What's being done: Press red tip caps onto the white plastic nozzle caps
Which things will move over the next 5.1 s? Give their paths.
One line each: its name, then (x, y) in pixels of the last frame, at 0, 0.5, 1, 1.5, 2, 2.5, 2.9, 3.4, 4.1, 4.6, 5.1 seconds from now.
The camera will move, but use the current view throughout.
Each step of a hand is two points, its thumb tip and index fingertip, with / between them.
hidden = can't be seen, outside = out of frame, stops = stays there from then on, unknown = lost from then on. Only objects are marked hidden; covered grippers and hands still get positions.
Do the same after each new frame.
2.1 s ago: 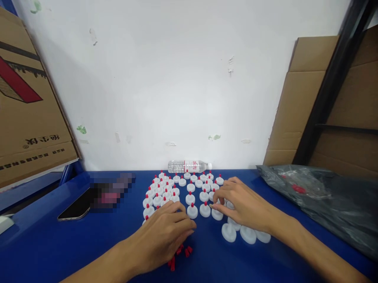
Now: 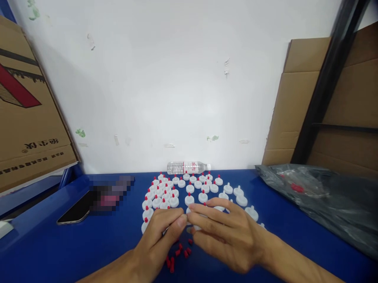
white plastic nozzle cap: (197, 223) (214, 188) (212, 195) stops
white plastic nozzle cap: (214, 189) (214, 189) (214, 189) (214, 189) (214, 188) (195, 216) (196, 220) (217, 184) (216, 191) stops
white plastic nozzle cap: (219, 182) (219, 182) (219, 182) (219, 182) (219, 182) (219, 182) (219, 182) (218, 181) (218, 181) (210, 189) (196, 217)
left hand: (182, 216)/(173, 241) (182, 239)/(183, 246) (190, 238)/(196, 239) (189, 237)/(194, 237) (186, 233)/(193, 235) (188, 226)/(189, 223) (182, 225)/(183, 236) (183, 222)/(188, 229) (187, 226)/(190, 234) (182, 215)/(190, 211) (187, 220)/(184, 233)
right hand: (207, 235)/(199, 235) (218, 182)/(211, 183) (217, 187)/(214, 196) (218, 186)/(211, 186) (219, 186)/(212, 186) (194, 231)/(195, 228) (197, 227)/(192, 232) (218, 185)/(212, 185) (213, 176)/(220, 188) (210, 191)/(207, 192) (197, 225)/(196, 233)

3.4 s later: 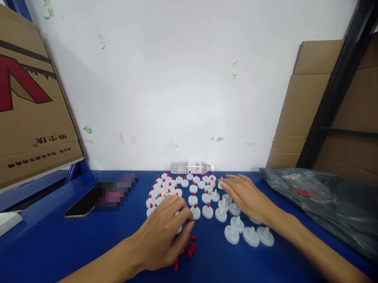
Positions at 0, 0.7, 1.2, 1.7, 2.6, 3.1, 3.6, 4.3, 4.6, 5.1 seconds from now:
white plastic nozzle cap: (222, 183) (222, 182) (215, 190) (200, 217) (222, 179) (223, 185) hidden hidden hidden hidden
white plastic nozzle cap: (207, 211) (207, 211) (207, 211) (207, 211) (207, 211) (207, 211) (207, 212) (212, 194) (220, 195) (204, 215)
left hand: (188, 222)/(192, 228) (191, 226)/(194, 234) (187, 214)/(195, 210) (192, 219)/(189, 233) (190, 224)/(188, 235) (190, 236)/(195, 241) (183, 219)/(196, 212) (167, 216)/(191, 217) (173, 224)/(173, 243) (173, 240)/(175, 252)
right hand: (222, 186)/(216, 185) (217, 177)/(223, 189) (214, 191)/(211, 192) (202, 225)/(201, 233) (226, 176)/(223, 183) (224, 178)/(221, 184) (208, 208)/(208, 206) (214, 195)/(209, 194) (216, 194)/(210, 192) (206, 219)/(199, 216)

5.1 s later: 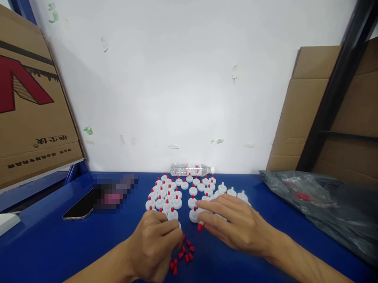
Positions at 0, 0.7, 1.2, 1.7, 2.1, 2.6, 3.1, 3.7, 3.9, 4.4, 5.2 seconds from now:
white plastic nozzle cap: (204, 218) (200, 224) (214, 202) (210, 216) (208, 217) (206, 218) hidden hidden hidden hidden hidden
white plastic nozzle cap: (194, 216) (194, 216) (194, 216) (194, 216) (194, 216) (195, 216) (189, 223) (205, 222) (205, 225) (203, 222) (210, 208)
left hand: (173, 243)/(175, 255) (185, 226)/(175, 248) (189, 233)/(196, 237) (188, 235)/(202, 232) (184, 217)/(192, 223) (174, 227)/(201, 211) (186, 215)/(193, 217) (191, 218)/(196, 220) (196, 222)/(196, 220) (190, 220)/(187, 237) (186, 213)/(180, 238)
right hand: (206, 222)/(199, 218) (205, 225)/(198, 218) (211, 207)/(210, 205) (209, 214)/(211, 215) (209, 214)/(211, 217) (208, 215)/(204, 216) (207, 215)/(208, 219) (198, 232)/(194, 216) (199, 235)/(199, 225) (199, 227)/(197, 219) (213, 207)/(204, 206)

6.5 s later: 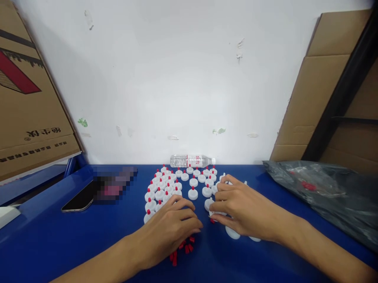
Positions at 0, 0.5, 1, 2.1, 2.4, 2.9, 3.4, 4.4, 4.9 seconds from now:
white plastic nozzle cap: (193, 194) (193, 194) (193, 194) (193, 194) (193, 194) (190, 195) (189, 200) (202, 179) (195, 203)
white plastic nozzle cap: (217, 213) (214, 219) (219, 209) (211, 225) stops
left hand: (200, 229)/(204, 231) (200, 231)/(204, 232) (198, 229)/(202, 232) (196, 225)/(203, 230) (192, 215)/(199, 221) (180, 198)/(186, 205) (182, 202)/(185, 201) (170, 188)/(162, 212) (190, 221)/(200, 224)
right hand: (212, 216)/(221, 219) (210, 217)/(222, 223) (215, 209)/(216, 214) (212, 222)/(217, 230) (206, 210)/(203, 209) (188, 201)/(187, 200) (193, 208)/(192, 202) (204, 184)/(199, 187) unknown

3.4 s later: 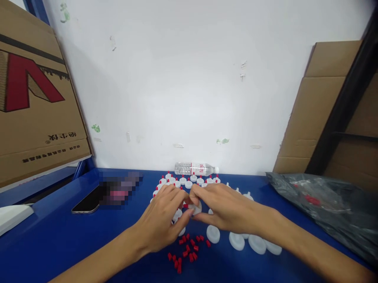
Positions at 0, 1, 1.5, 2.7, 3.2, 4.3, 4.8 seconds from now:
white plastic nozzle cap: (196, 207) (207, 188) (200, 210) stops
white plastic nozzle cap: (211, 200) (211, 200) hidden (204, 206) (200, 210) (209, 201) (209, 201)
left hand: (189, 208)/(191, 208) (179, 195)/(171, 217) (195, 228)/(205, 232) (197, 218)/(192, 216) (190, 209)/(186, 218) (196, 226)/(203, 232) (196, 229)/(205, 231)
right hand: (199, 216)/(198, 209) (209, 192)/(204, 195) unknown

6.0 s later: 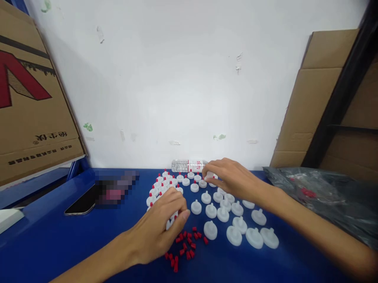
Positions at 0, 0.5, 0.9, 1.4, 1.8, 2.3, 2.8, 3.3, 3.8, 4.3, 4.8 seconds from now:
white plastic nozzle cap: (210, 176) (210, 190) stops
white plastic nozzle cap: hidden hidden (213, 183) (207, 188) (195, 200) (214, 177) (212, 184) stops
white plastic nozzle cap: (214, 177) (214, 177) (214, 177) (214, 177) (214, 177) (214, 177) (214, 177) (220, 168) (193, 205) (220, 168) (216, 179)
left hand: (187, 211)/(181, 225) (189, 226)/(202, 230) (191, 228)/(203, 231) (183, 203)/(188, 199) (184, 199)/(178, 217) (192, 225)/(195, 231) (192, 223)/(201, 225) (183, 207)/(194, 206) (183, 205)/(182, 216) (190, 218)/(193, 226) (192, 227)/(201, 229)
right hand: (206, 180)/(204, 179) (205, 186)/(216, 193) (208, 178)/(218, 185) (202, 193)/(200, 190) (197, 205)/(196, 215) (211, 172)/(216, 179) (212, 171)/(215, 176) (210, 167)/(211, 170) (190, 212)/(189, 215) (214, 167)/(214, 169) (213, 171)/(208, 174)

